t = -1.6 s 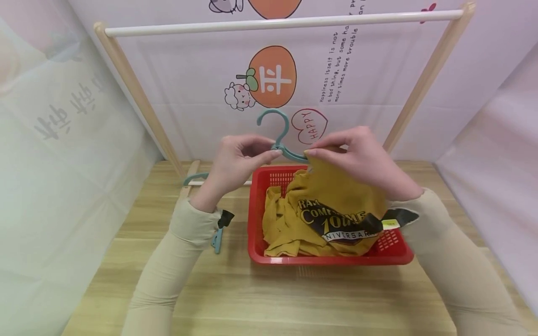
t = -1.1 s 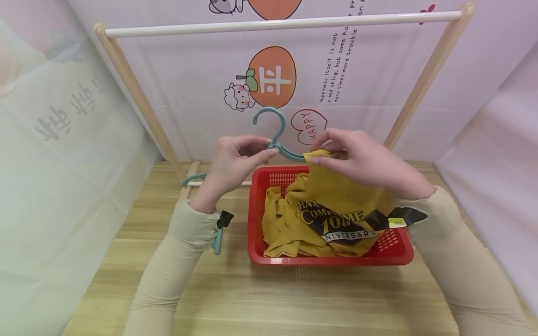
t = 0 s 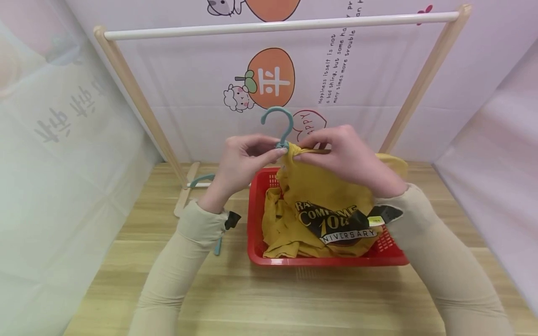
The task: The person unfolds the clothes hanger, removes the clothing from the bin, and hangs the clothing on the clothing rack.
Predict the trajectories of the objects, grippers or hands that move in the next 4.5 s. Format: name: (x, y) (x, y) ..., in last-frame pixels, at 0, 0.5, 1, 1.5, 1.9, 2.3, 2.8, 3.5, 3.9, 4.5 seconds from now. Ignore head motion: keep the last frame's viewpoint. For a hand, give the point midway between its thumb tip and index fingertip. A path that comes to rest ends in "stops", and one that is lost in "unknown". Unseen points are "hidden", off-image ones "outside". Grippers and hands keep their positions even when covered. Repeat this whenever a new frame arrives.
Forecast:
teal folding clothes hanger: (282, 145) (289, 145) (309, 139) (323, 140) (334, 136) (328, 139) (335, 137) (362, 130) (366, 132) (365, 136)
yellow printed T-shirt: (324, 205) (326, 206) (329, 204) (334, 202) (334, 202) (332, 202) (334, 201) (328, 194) stops
left hand: (288, 149) (290, 146) (244, 143) (237, 146) (267, 160) (296, 157) (279, 160) (243, 135) (234, 129) (236, 130)
right hand: (301, 156) (304, 156) (321, 151) (336, 151) (344, 150) (340, 153) (347, 151) (370, 146) (373, 149) (374, 152)

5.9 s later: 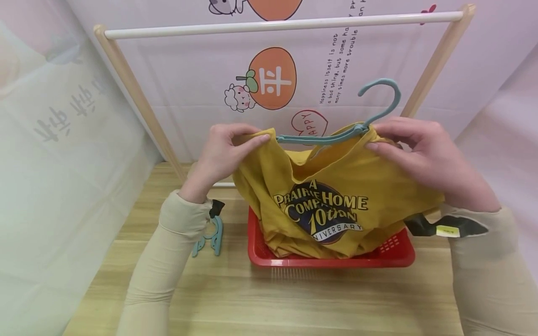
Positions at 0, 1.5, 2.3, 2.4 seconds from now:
teal folding clothes hanger: (361, 127) (311, 115) (300, 75) (304, 72)
yellow printed T-shirt: (324, 196) (310, 191) (313, 178) (313, 177)
left hand: (273, 138) (286, 136) (245, 108) (237, 107)
right hand: (370, 142) (364, 140) (406, 119) (410, 116)

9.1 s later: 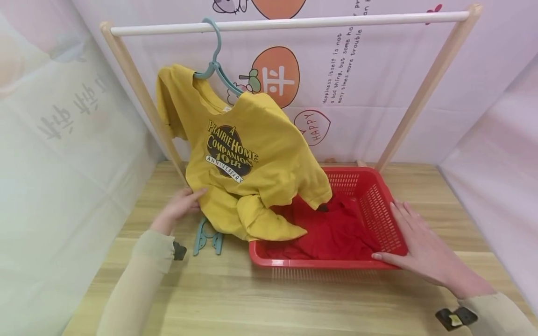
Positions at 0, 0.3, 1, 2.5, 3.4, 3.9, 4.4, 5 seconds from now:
teal folding clothes hanger: (214, 65) (214, 65) (214, 65) (214, 65) (214, 65) (214, 65) (192, 69) (157, 72)
yellow printed T-shirt: (242, 157) (241, 156) (240, 154) (235, 151) (231, 158) (227, 163) (234, 162) (202, 172)
left hand: (210, 191) (220, 215) (199, 174) (231, 200) unknown

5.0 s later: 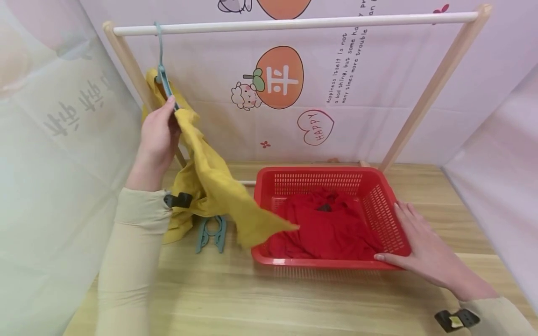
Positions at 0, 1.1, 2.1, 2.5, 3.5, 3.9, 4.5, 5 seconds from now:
yellow printed T-shirt: (206, 173) (219, 166) stops
teal folding clothes hanger: (212, 231) (212, 231) (216, 230) (220, 231) (218, 231) (216, 233) (244, 242) (300, 234)
left hand: (184, 104) (196, 194) (212, 234) (214, 234) (210, 234) (206, 235) (234, 238) (287, 231)

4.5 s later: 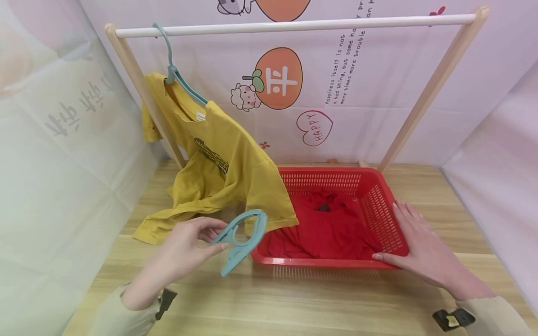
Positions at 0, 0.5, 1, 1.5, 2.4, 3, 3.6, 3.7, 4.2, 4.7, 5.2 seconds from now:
teal folding clothes hanger: (242, 238) (297, 231) (329, 220) (319, 208) (332, 187) (322, 193) (310, 193) (307, 192) (303, 184) (311, 181) (310, 175)
left hand: (234, 237) (286, 230) (317, 221) (309, 209) (327, 186) (297, 180) (276, 182) (273, 182) (264, 185) (278, 189) (278, 187)
right hand: (390, 228) (390, 228) (389, 228) (340, 214) (350, 193) (348, 194) (361, 191) (360, 193) (352, 204) (362, 199) (360, 195)

